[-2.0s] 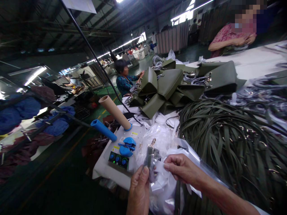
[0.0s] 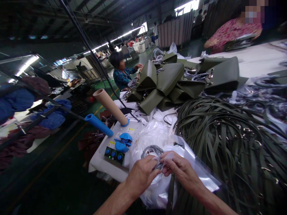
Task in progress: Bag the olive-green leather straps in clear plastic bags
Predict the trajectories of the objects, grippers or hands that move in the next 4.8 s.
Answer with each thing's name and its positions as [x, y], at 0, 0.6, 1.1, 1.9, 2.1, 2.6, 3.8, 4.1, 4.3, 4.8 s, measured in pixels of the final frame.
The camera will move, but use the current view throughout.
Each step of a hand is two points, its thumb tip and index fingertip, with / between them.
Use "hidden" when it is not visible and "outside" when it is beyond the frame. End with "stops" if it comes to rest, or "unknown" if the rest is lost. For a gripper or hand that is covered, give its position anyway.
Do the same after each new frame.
coiled olive strap in clear plastic: [153, 156] [153, 152] [156, 148] [154, 149] [154, 151] [153, 151] [150, 152] [155, 158] [162, 168] [209, 133]
white paper strip: [168, 158] [160, 157] [162, 156] [162, 158] [162, 159] [160, 160] [158, 160] [159, 163] [165, 167] hidden
left hand: [160, 171]/[163, 170] [155, 154]/[156, 155] [160, 158]/[165, 156] [159, 162]/[163, 161] [158, 165]/[164, 163] [158, 167]/[162, 162] [153, 166]/[159, 164] [158, 174]/[165, 176] [164, 183]/[170, 178] [200, 161]/[193, 150]
right hand: [166, 158]/[162, 166] [164, 157]/[165, 170] [163, 156]/[169, 166] [164, 157]/[167, 168] [164, 158]/[164, 169] [161, 160]/[159, 167] [160, 156]/[155, 151] [160, 162]/[157, 164] [161, 148]/[162, 152] [167, 155]/[167, 155]

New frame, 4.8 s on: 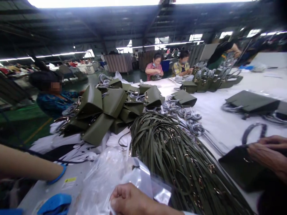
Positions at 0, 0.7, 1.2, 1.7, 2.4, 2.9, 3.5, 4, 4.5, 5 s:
coiled olive strap in clear plastic: [144, 154] [166, 111] hidden hidden hidden hidden hidden hidden hidden hidden
clear plastic sleeve bag: [155, 186] [155, 186] [155, 186] [139, 185] [110, 162] [103, 144] hidden hidden hidden hidden
olive leather strap with metal clasps: hidden hidden hidden hidden hidden hidden hidden [133, 203] [126, 205] outside
right hand: [110, 209]/[110, 209] [170, 100]/[168, 102] [147, 168]/[148, 169] [134, 178]/[138, 176] [119, 169]/[117, 164] [116, 134]/[117, 125] outside [130, 160]/[124, 167] [135, 171]/[136, 174] outside

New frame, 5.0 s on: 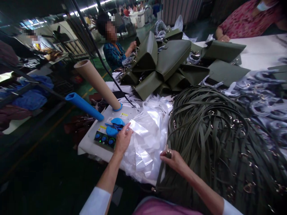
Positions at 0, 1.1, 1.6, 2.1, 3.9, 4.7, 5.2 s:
olive leather strap with metal clasps: [161, 170] hidden hidden [176, 145] [181, 154] [155, 183] [181, 166]
clear plastic sleeve bag: hidden hidden hidden hidden hidden [119, 185] [109, 181]
right hand: [160, 158]/[163, 158] [224, 163]/[218, 164] unknown

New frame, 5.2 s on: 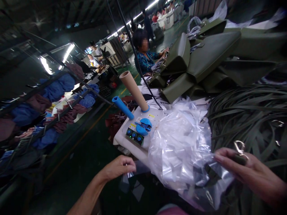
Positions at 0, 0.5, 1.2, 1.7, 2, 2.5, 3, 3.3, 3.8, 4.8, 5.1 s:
olive leather strap with metal clasps: [219, 177] [256, 170] [201, 167] [220, 171] [222, 173] [219, 174] [240, 180] [234, 191] [220, 185] [203, 185] [198, 187]
clear plastic sleeve bag: [141, 168] [148, 155] [182, 166] [196, 175] [196, 175] [202, 175] [222, 182] [226, 193] [216, 188] [197, 193] [197, 196]
left hand: [137, 168]/[136, 171] [137, 150]/[134, 152] [178, 156]/[175, 163] [203, 179]/[190, 172] [193, 166]/[188, 173] [194, 171]/[192, 183] [208, 195]/[208, 191] [221, 206]/[217, 199] [223, 202]/[217, 195] [194, 189]/[191, 188] [198, 192]/[195, 190]

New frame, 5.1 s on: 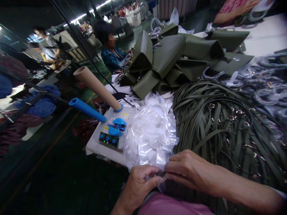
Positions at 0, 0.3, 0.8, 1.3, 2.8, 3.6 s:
olive leather strap with metal clasps: [161, 174] [157, 173] [156, 174] [148, 177] [164, 173] [165, 176]
clear plastic sleeve bag: [161, 183] [150, 182] [158, 185] hidden [160, 178] [161, 182]
left hand: [162, 178]/[161, 177] [147, 179]/[146, 183] [155, 182]/[155, 178] [139, 150]/[145, 145] [154, 174]/[157, 172] [157, 172]/[158, 177]
right hand: [168, 178]/[171, 181] [171, 177]/[165, 175] [164, 176]/[167, 174] [150, 186]/[147, 177] [175, 171]/[178, 174] [173, 178]/[175, 181]

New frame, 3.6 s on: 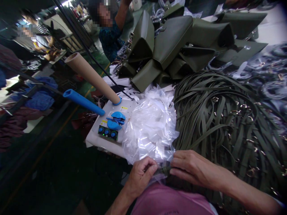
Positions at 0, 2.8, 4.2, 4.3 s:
olive leather strap with metal clasps: [164, 170] hidden outside outside
clear plastic sleeve bag: [160, 176] hidden outside outside

